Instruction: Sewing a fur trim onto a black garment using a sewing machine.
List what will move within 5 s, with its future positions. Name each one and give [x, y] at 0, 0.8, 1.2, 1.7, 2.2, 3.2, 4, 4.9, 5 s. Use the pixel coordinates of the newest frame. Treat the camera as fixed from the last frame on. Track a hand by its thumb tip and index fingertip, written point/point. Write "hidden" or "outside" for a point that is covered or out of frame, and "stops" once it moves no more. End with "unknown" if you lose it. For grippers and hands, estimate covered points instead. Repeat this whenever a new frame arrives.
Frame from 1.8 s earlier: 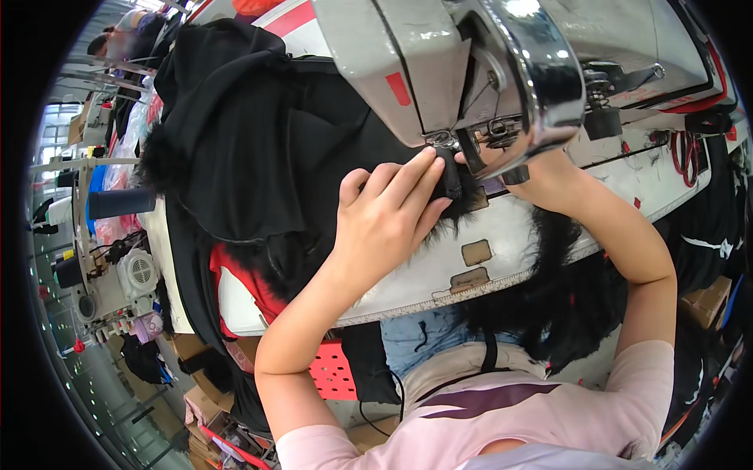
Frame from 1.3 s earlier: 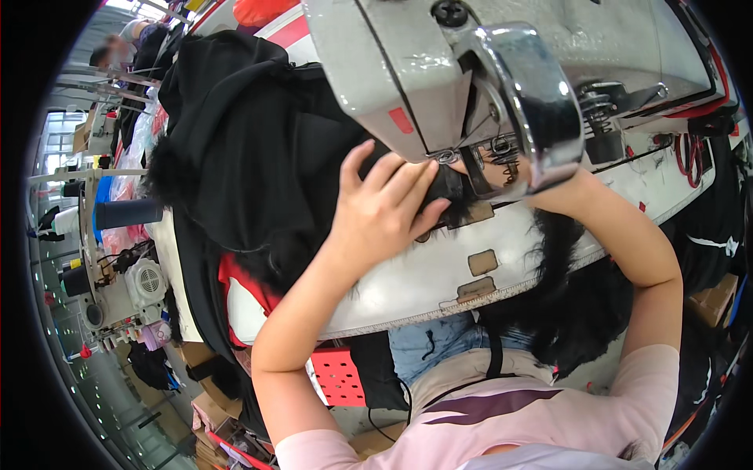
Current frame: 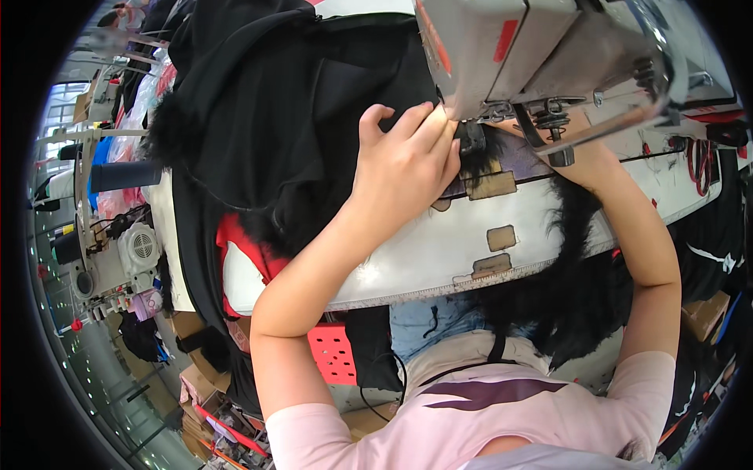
black fur trim strip: [574, 221] [532, 253] [444, 268] [441, 261] [439, 255] [448, 255] [448, 253] [459, 255] [460, 255]
left hand: [447, 146]/[443, 124] [457, 153]/[456, 132] [449, 169]/[462, 139] [431, 164]/[443, 143] [424, 176]/[436, 149] [442, 140]/[437, 151] [433, 148]/[445, 130] [428, 161]/[444, 131] [427, 159]/[444, 130]
right hand: [535, 136]/[519, 130] [486, 190]/[482, 168] [507, 194]/[488, 169] [486, 149]/[486, 143] [504, 151]/[495, 138] [524, 143]/[530, 142] [524, 146]/[527, 147] [522, 144]/[512, 134] [523, 143]/[520, 138]

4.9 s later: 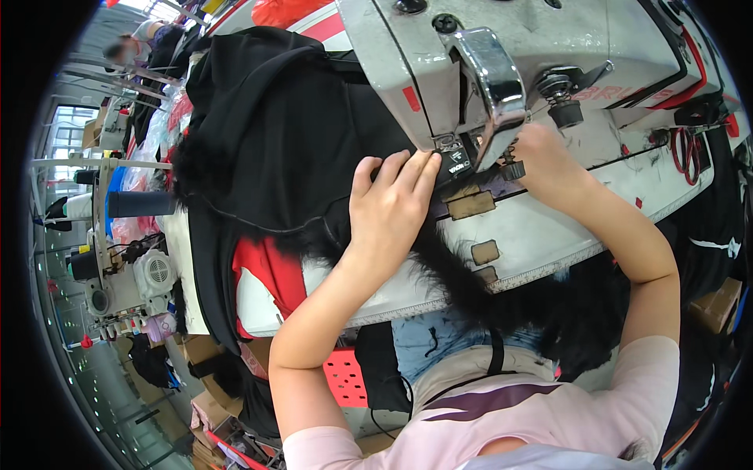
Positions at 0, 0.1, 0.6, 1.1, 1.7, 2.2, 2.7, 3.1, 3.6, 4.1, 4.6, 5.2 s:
black garment: [288, 141] [288, 139] [289, 136] [284, 134] [290, 130] [287, 128] [284, 129] [289, 128] [291, 126] [287, 126] stops
left hand: [416, 189]/[428, 160] [415, 186]/[428, 159] [427, 176]/[430, 162] [423, 176]/[429, 158] [432, 184]/[438, 157] [424, 186]/[430, 158] [427, 178]/[431, 154] [423, 179]/[427, 157] [431, 178]/[436, 155] [425, 182]/[433, 163] [414, 186]/[420, 172] [413, 184]/[433, 159]
right hand: [502, 165]/[491, 156] [502, 163]/[499, 159] [508, 156]/[511, 157] [509, 156]/[510, 157] [521, 154]/[508, 143] [502, 168]/[504, 166] [507, 163]/[503, 157] [496, 155]/[498, 153] [504, 165]/[492, 148] [492, 164]/[490, 151] [494, 167]/[490, 163] [497, 180]/[488, 168]

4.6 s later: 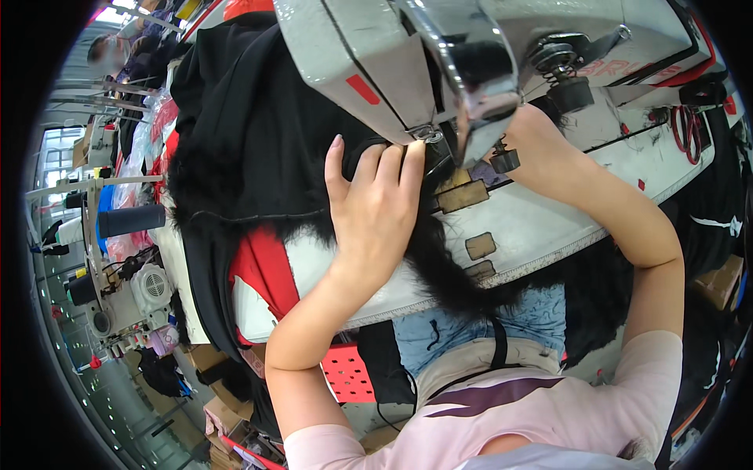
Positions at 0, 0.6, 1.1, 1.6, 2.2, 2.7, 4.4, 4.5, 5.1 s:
black garment: [259, 127] [258, 128] [264, 128] [273, 125] [267, 126] [274, 129] [263, 123] [263, 124] [256, 126]
black fur trim strip: [438, 264] [435, 264] [436, 265] [434, 265] [423, 257] [433, 235] [445, 234] stops
left hand: [402, 179]/[407, 164] [400, 176]/[420, 149] [401, 169]/[401, 151] [387, 197]/[398, 166] [377, 199]/[388, 178] [406, 216]/[420, 188] [388, 168]/[414, 154] stops
right hand: [486, 153]/[481, 149] [490, 167]/[480, 155] [494, 152]/[491, 147] [488, 137]/[486, 131] [428, 264]/[402, 238] [436, 269]/[416, 250] [511, 147]/[496, 118] [509, 149]/[493, 125] [494, 164]/[491, 158]

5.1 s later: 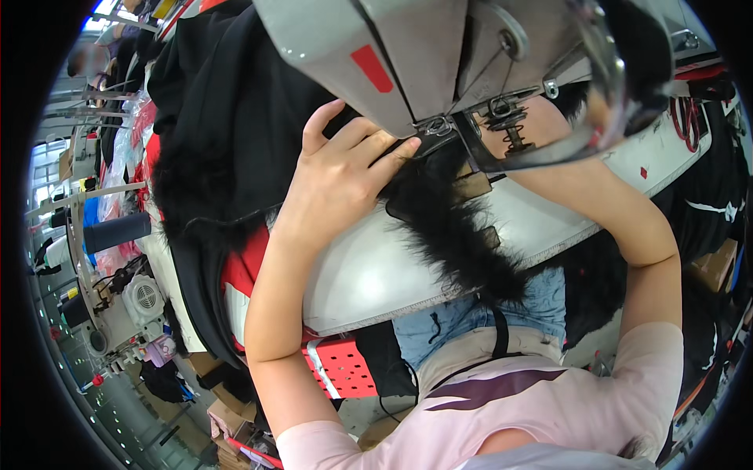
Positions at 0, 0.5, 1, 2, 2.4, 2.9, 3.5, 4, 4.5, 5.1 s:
black garment: [235, 123] [245, 118] [244, 116] [242, 121] [258, 117] [269, 119] [245, 69] [230, 61] [264, 85] [251, 86]
black fur trim strip: [445, 233] [442, 228] [439, 229] [445, 233] [406, 219] [314, 228] [338, 220] [343, 213] [403, 166] [354, 260]
left hand: [383, 165]/[407, 150] [389, 168]/[404, 154] [390, 164]/[404, 149] [400, 175]/[416, 146] [439, 263]/[419, 259] [246, 196]/[245, 167] [300, 114]/[294, 100] [350, 28]/[340, 11] [383, 189]/[388, 170] [397, 167]/[409, 150]
right hand: [493, 153]/[490, 147] [482, 149]/[474, 141] [491, 139]/[474, 134] [500, 141]/[485, 121] [478, 141]/[459, 130] [478, 140]/[458, 127] [457, 148]/[461, 125] [471, 137]/[447, 124] [460, 142]/[458, 127] [496, 133]/[483, 129]

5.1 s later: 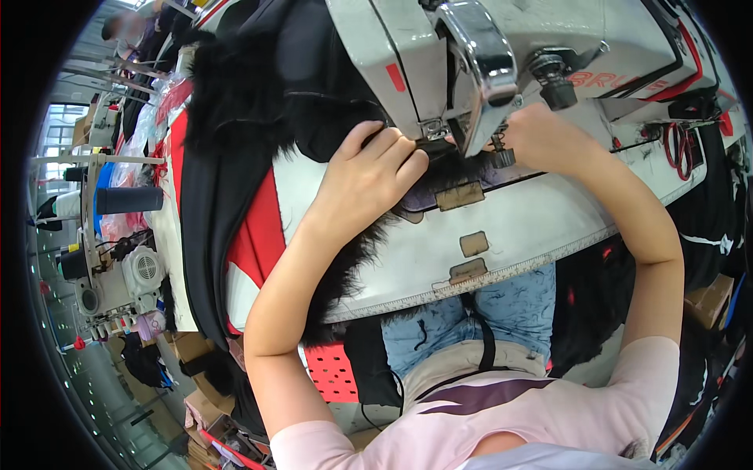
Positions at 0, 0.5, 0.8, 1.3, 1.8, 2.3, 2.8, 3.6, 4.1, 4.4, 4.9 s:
black garment: [288, 82] [292, 88] [284, 90] [297, 90] [293, 95] [286, 88] [290, 80] [268, 92] stops
black fur trim strip: [356, 249] [350, 265] [401, 195] [420, 193] [407, 259] [396, 257] [381, 245] [400, 237] [425, 243] [415, 251] [440, 240]
left hand: [404, 170]/[416, 157] [403, 186]/[410, 174] [373, 210]/[380, 173] [416, 233]/[427, 209] [412, 189]/[419, 169] [407, 187]/[419, 165] [399, 174]/[409, 165] [387, 211]/[381, 185] [406, 221]/[416, 199] [410, 197]/[423, 171] [422, 229]/[422, 211]
right hand: [494, 149]/[482, 145] [487, 160]/[464, 149] [497, 158]/[470, 145] [486, 157]/[451, 148] [495, 168]/[491, 163] [499, 166]/[496, 158] [482, 163]/[472, 145] [490, 164]/[492, 161] [488, 160]/[489, 155] stops

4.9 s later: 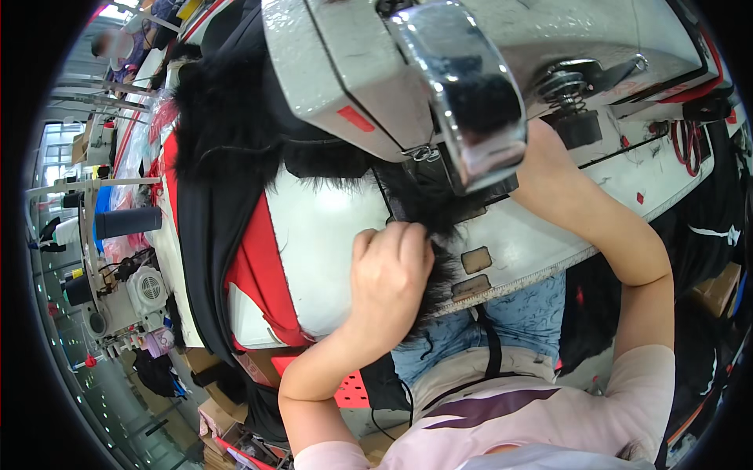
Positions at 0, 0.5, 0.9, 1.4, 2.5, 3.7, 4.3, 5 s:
black garment: [247, 117] [243, 122] [241, 116] [246, 117] [244, 119] [275, 115] [272, 111] [240, 124]
black fur trim strip: [438, 258] [427, 267] [408, 271] [400, 267] [390, 254] [397, 252] [403, 254] [401, 270]
left hand: [419, 247]/[418, 229] [410, 226]/[418, 203] [394, 215]/[407, 194] [390, 208]/[396, 196] [367, 238]/[373, 200] [355, 189]/[369, 177] [374, 195]/[383, 160] [381, 217]/[384, 196]
right hand: [483, 167]/[484, 159] [477, 173]/[476, 168] [483, 172]/[482, 167] [487, 173]/[487, 169] [492, 173]/[491, 164] [482, 160]/[490, 155] [484, 163]/[477, 143] [490, 172]/[489, 167]

